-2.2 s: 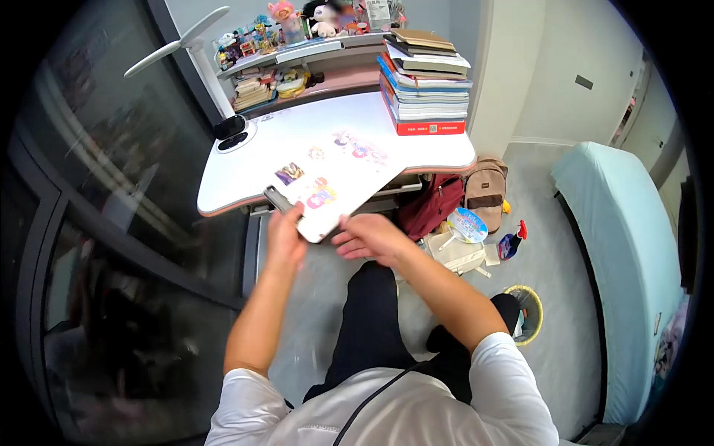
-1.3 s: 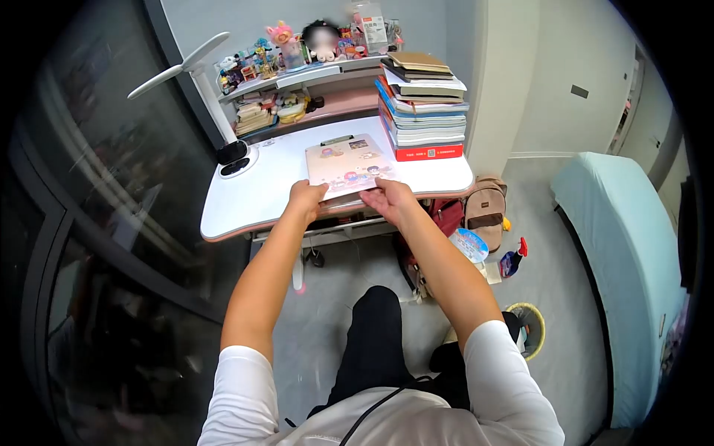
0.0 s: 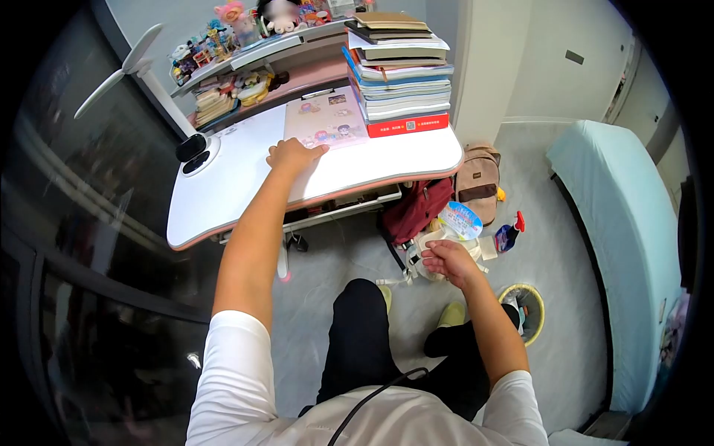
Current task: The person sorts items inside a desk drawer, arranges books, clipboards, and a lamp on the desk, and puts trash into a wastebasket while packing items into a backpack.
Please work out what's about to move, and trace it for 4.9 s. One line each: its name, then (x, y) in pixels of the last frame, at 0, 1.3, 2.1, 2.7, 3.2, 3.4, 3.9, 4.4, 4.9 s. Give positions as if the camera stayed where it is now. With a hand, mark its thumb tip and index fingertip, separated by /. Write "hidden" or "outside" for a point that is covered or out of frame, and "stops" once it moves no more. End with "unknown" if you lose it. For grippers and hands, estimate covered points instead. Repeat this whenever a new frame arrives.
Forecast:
blue printed plastic hand fan: (461, 220) (463, 218) (533, 294) (525, 285) (502, 259) (503, 246) (496, 233) (481, 231) (489, 243)
left hand: (328, 150)/(296, 152) (437, 272)/(432, 258) (444, 272)/(438, 260) (485, 275)/(494, 249) (490, 253)/(488, 254) (490, 247)/(486, 248) (484, 246)/(486, 245) (491, 253)/(491, 249) (485, 254)/(489, 241)
right hand: (432, 243)/(427, 246) (443, 243)/(444, 249) (549, 338)/(550, 327) (547, 331)/(550, 320) (519, 279)/(525, 289) (508, 265)/(508, 274) (500, 256)/(497, 261) (493, 252)/(492, 247) (507, 248)/(501, 245)

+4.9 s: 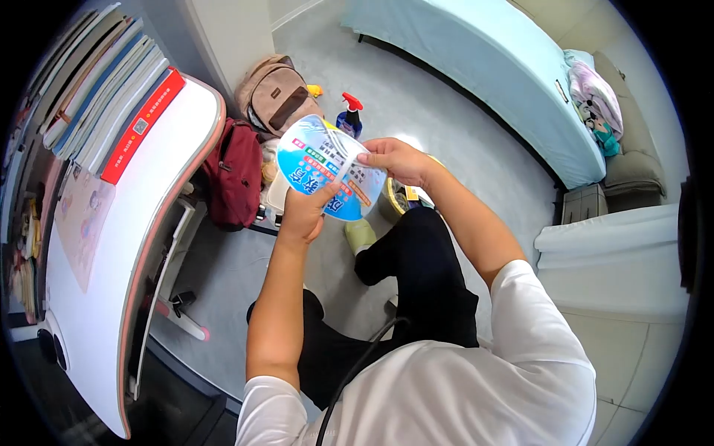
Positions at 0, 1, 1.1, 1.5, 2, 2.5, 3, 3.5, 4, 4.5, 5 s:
blue printed plastic hand fan: (331, 168) (339, 171) (338, 172) (340, 172) (372, 193) (363, 212) (361, 217) (360, 214) (358, 209) (357, 199) (339, 175)
left hand: (337, 183)/(331, 163) (338, 185)/(334, 165) (337, 184)/(334, 166) (322, 174)/(321, 161) (327, 202)/(346, 181) (367, 194)/(366, 190) (358, 186)/(356, 193) (351, 183)/(346, 198) (350, 196)/(352, 200) (345, 180)/(350, 179) (347, 195)/(333, 183)
right hand: (358, 154)/(348, 153) (363, 159)/(355, 162) (360, 161)/(357, 160) (382, 162)/(375, 146) (393, 161)/(384, 153) (369, 171)/(350, 164) (351, 175)/(346, 170) (349, 163)/(343, 159) (355, 160)/(352, 164) (361, 162)/(355, 168) (343, 186)/(354, 185)

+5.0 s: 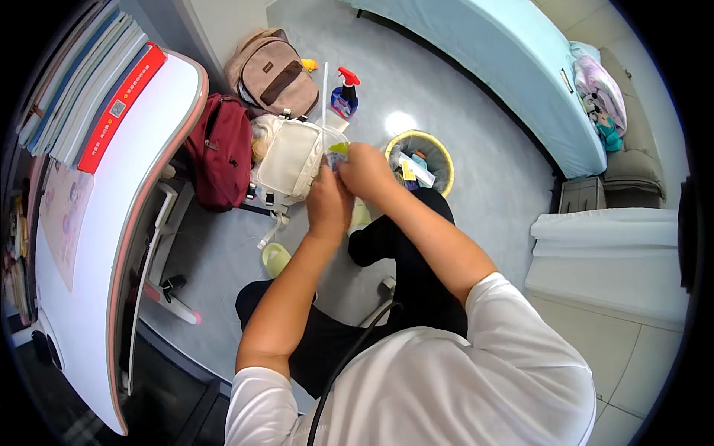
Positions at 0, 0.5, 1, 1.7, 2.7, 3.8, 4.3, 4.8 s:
blue printed plastic hand fan: (334, 154) (343, 156) (355, 190) (369, 189) (369, 148) (422, 167) (417, 168) (417, 162)
left hand: (343, 175)/(327, 162) (348, 181)/(329, 151) (360, 187)/(369, 173) (373, 197)/(371, 188) (359, 169)/(355, 162) (345, 171)/(345, 172) (344, 176)/(340, 176) (325, 193)/(317, 192)
right hand: (338, 165)/(349, 164) (352, 161)/(343, 162) (363, 142)/(352, 137) (375, 149)/(373, 148) (402, 122)/(400, 123) (450, 168)/(451, 175) (441, 180)/(447, 189) (304, 140)/(310, 126)

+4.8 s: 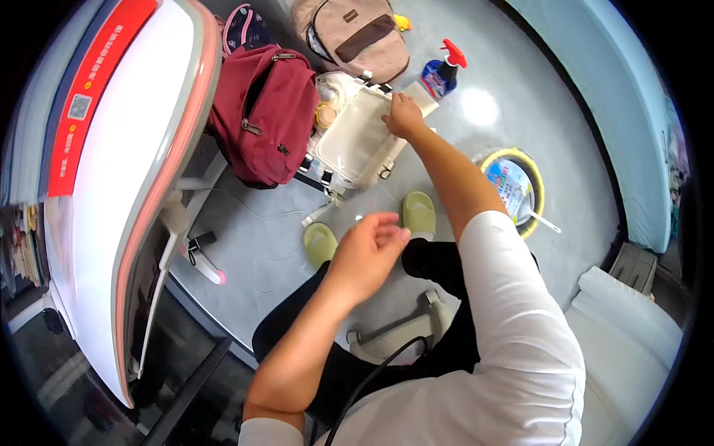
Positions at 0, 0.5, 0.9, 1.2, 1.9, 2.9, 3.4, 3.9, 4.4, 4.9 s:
cream backpack: (354, 132) (368, 147) (371, 154) (368, 146) (370, 171) (315, 263) (370, 164) (378, 154) (380, 135) (378, 129)
left hand: (404, 235)/(392, 220) (417, 237)/(401, 221) (411, 244)/(395, 224) (394, 257)/(381, 235) (372, 230)/(349, 200) (382, 225)/(377, 217) (349, 152)/(343, 154) (347, 137)/(352, 138) (371, 153)/(364, 145) (376, 154)/(365, 143)
right hand: (383, 118)/(394, 102) (415, 168)/(420, 167) (367, 88)/(364, 84) (391, 113)/(405, 112) (406, 194)/(409, 186) (414, 272)/(414, 269) (397, 192)/(418, 158) (394, 161)/(408, 150) (388, 136)/(398, 149) (375, 139)/(376, 155)

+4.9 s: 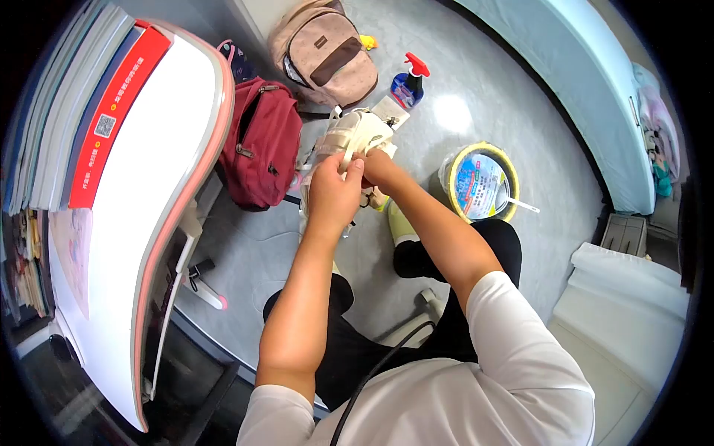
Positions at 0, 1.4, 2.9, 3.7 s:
cream backpack: (355, 143) (320, 135) stops
small beige paper: (390, 111) (390, 111) (390, 129) (387, 151)
left hand: (355, 162)/(345, 155) (335, 168)/(320, 159) (354, 213)/(344, 195) (367, 217)/(356, 196)
right hand: (354, 152)/(357, 167) (396, 138)/(402, 139) (392, 149)/(394, 141) (402, 156)/(396, 151)

